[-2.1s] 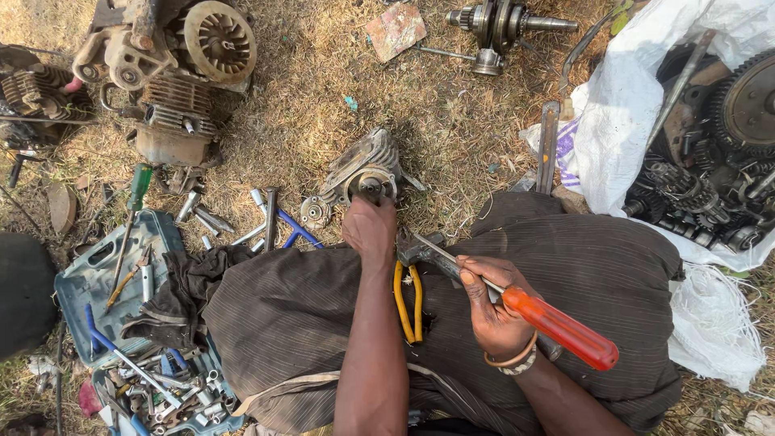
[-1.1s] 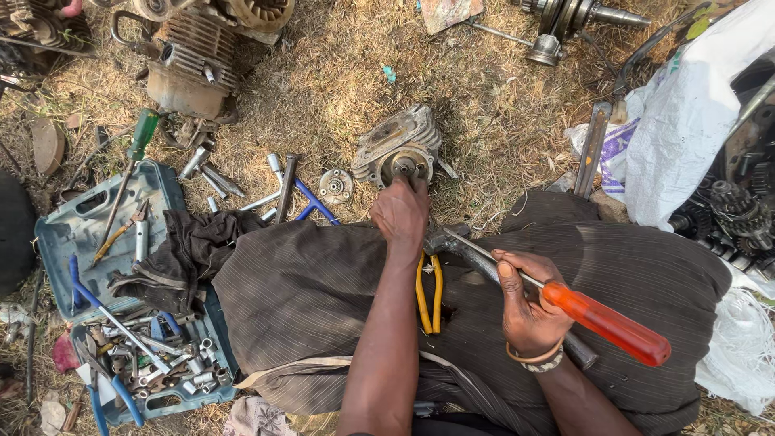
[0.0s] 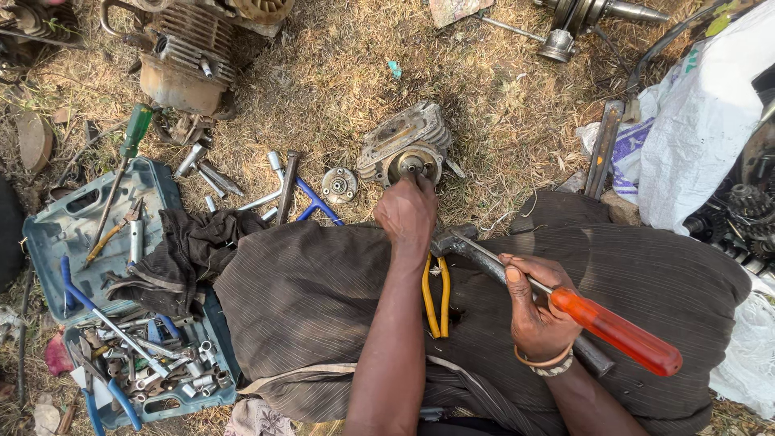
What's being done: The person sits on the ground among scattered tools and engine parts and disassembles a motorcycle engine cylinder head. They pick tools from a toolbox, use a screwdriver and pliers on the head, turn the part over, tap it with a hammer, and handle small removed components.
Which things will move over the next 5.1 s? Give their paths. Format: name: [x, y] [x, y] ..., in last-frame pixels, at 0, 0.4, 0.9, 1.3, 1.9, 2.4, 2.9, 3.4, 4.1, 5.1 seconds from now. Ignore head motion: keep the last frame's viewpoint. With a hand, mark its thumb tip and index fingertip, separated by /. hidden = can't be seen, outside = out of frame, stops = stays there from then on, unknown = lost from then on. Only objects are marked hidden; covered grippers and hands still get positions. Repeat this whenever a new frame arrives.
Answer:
red-handled screwdriver: [585, 311] [586, 310] [589, 309] [587, 307] [558, 315] [579, 296] [574, 299] [574, 299] [534, 294] [168, 237]
left hand: [420, 173]/[414, 182] [421, 177]/[410, 181] [420, 173]/[415, 185] [420, 180]/[411, 184] [718, 129]/[702, 121] [410, 197]/[406, 187] [409, 174]/[410, 179] [410, 178]/[422, 175] [522, 167]/[507, 135] [206, 276]/[190, 270]
right hand: [512, 274]/[517, 264] [508, 273]/[513, 262] [508, 270]/[515, 260] [511, 270]/[517, 260] [529, 270]/[535, 259] [509, 266]/[515, 254] [504, 266]/[513, 256] [502, 263]/[510, 254] [505, 267]/[509, 256] [139, 250]/[94, 224]

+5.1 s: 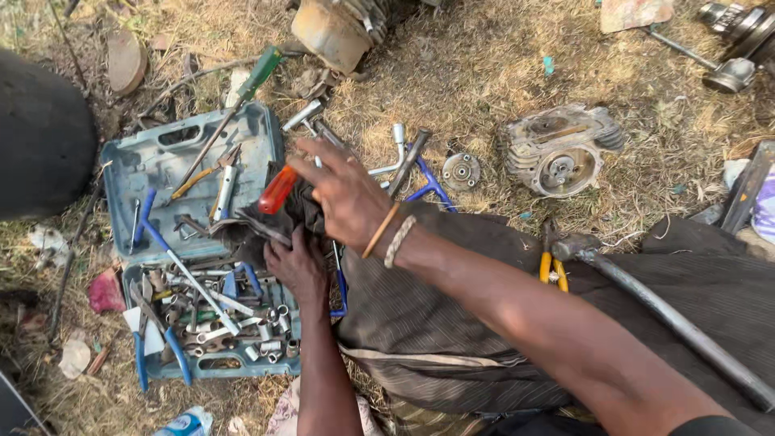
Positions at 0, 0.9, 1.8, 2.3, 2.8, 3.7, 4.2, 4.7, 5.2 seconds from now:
finned cylinder head: [561, 148] [561, 148] [571, 143] [572, 140] [575, 138] [564, 147] [592, 114] [581, 115] [633, 27]
red-handled screwdriver: [277, 191] [301, 166] stops
yellow-handled pliers: [552, 266] [554, 279] [583, 270] [596, 250] [599, 251] [547, 290] stops
left hand: [314, 239]/[299, 230] [524, 124]/[506, 98] [581, 150]/[576, 123] [580, 160]/[578, 128] [582, 163]/[584, 133] [536, 124]/[490, 125] [571, 138]/[522, 86] [546, 141]/[523, 89] [544, 95]/[548, 41]
right hand: [320, 198]/[292, 161] [538, 302]/[563, 261] [587, 252]/[562, 246] [602, 228]/[575, 230] [601, 225]/[577, 228] [634, 139]/[630, 158] [644, 120]/[666, 87] [597, 139]/[635, 99] [650, 74]/[720, 2]

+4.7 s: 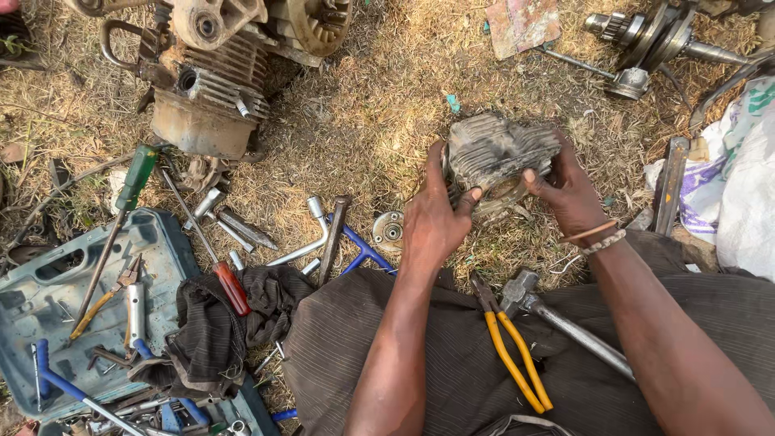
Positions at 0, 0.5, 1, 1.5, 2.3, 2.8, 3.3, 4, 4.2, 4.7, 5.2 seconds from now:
finned cylinder head: [501, 157] [524, 102] [499, 125] [528, 83] [472, 168] [460, 199] [458, 228] [440, 232] [438, 230] [427, 232] [419, 230]
left hand: [471, 200]/[434, 148] [452, 180]/[439, 130] [459, 189]/[453, 127] [446, 170]/[431, 124] [437, 158]/[423, 164] [420, 159]/[412, 159] [439, 176]/[437, 157] [421, 173]/[420, 166] [417, 174]/[415, 168] [400, 173]/[399, 173] [405, 171]/[403, 174]
right hand: [521, 185]/[549, 129] [553, 169]/[606, 84] [505, 182]/[534, 139] [546, 170]/[608, 116] [505, 160]/[515, 127] [479, 247]/[505, 186] [514, 251]/[515, 225] [486, 275]/[490, 271] [511, 280]/[512, 278] [675, 233]/[697, 225] [443, 262]/[452, 232]

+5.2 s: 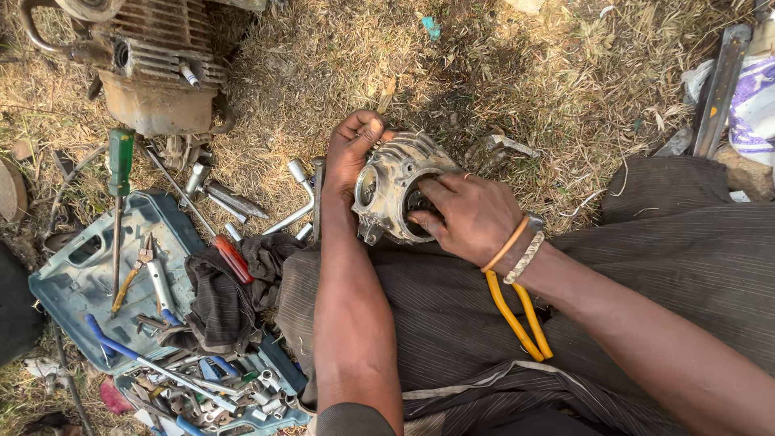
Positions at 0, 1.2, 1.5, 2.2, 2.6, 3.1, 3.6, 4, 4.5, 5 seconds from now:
finned cylinder head: [402, 185] [415, 181] [416, 184] [418, 185] [421, 184] [408, 187] [404, 188] [451, 168] [474, 142] [492, 162]
left hand: [381, 121]/[381, 123] [401, 119]/[399, 118] [402, 119]/[400, 119] [407, 123]/[406, 122] [406, 124]/[404, 123] [393, 127]/[392, 127] [398, 125]/[397, 129] [415, 98]/[424, 116] [428, 111]/[420, 84] [448, 100]/[444, 80]
right hand: [422, 222]/[431, 188] [436, 224]/[437, 185] [437, 218]/[442, 176] [433, 224]/[434, 185] [442, 227]/[435, 188] [432, 229]/[427, 191] [419, 214]/[416, 198] [462, 240]/[488, 194] [475, 183]/[540, 112] [504, 154]/[533, 106]

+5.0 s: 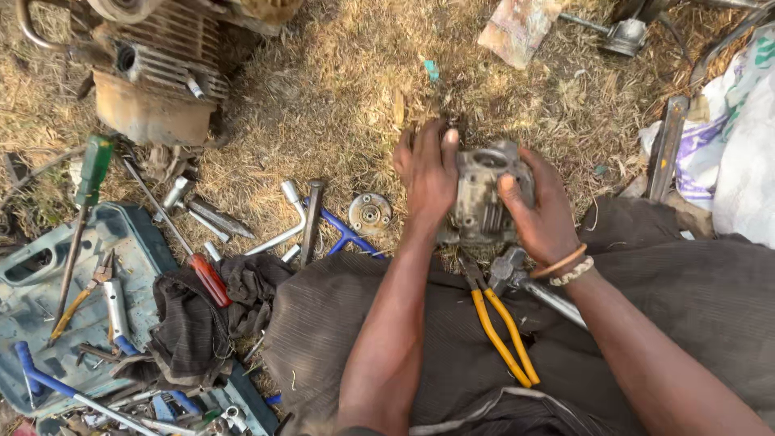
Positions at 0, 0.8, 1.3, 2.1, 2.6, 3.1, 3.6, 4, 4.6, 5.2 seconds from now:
finned cylinder head: [488, 194] [550, 138] [518, 156] [551, 153] [614, 133] [515, 160] [467, 193] [429, 191] [423, 189] [437, 193]
left hand: [449, 135]/[443, 117] [514, 131]/[469, 78] [479, 139]/[453, 121] [519, 152]/[487, 113] [516, 161]/[501, 126] [451, 127]/[438, 123] [457, 138]/[448, 123] [412, 125]/[405, 117] [400, 126]/[392, 117] [419, 131]/[414, 122]
right hand: [504, 186]/[525, 146] [585, 98]/[594, 76] [536, 125]/[575, 93] [610, 118]/[586, 111] [645, 156]/[695, 87] [502, 208]/[571, 156] [484, 264]/[491, 241] [471, 232]/[487, 186] [442, 228]/[455, 194] [464, 220]/[483, 192]

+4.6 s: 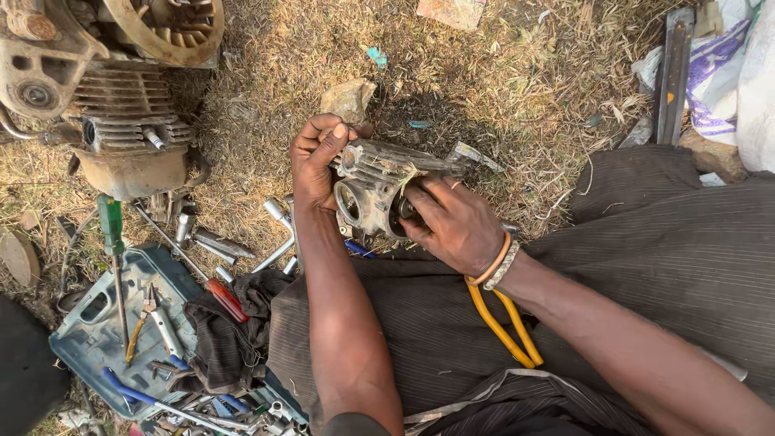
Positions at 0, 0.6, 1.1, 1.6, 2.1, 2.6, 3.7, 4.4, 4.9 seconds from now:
finned cylinder head: [385, 188] [403, 188] [435, 178] [436, 177] [455, 170] [448, 170] [447, 160] [435, 161] [425, 150]
steel hammer: [543, 313] [543, 313] [543, 313] [543, 313] [543, 313] [543, 313] [557, 344] [538, 312] [538, 312]
left hand: [345, 130]/[337, 122] [369, 129]/[362, 121] [404, 116]/[401, 105] [409, 112]/[408, 103] [422, 107]/[424, 95] [411, 105]/[410, 98] [398, 100]/[400, 96] [385, 106]/[379, 110] [355, 114]/[376, 117]
right hand: [407, 226]/[411, 190] [426, 215]/[440, 183] [472, 198]/[476, 175] [476, 206]/[474, 176] [508, 184]/[513, 160] [494, 196]/[497, 169] [470, 253]/[470, 240] [503, 225]/[532, 155] [471, 174]/[475, 143]

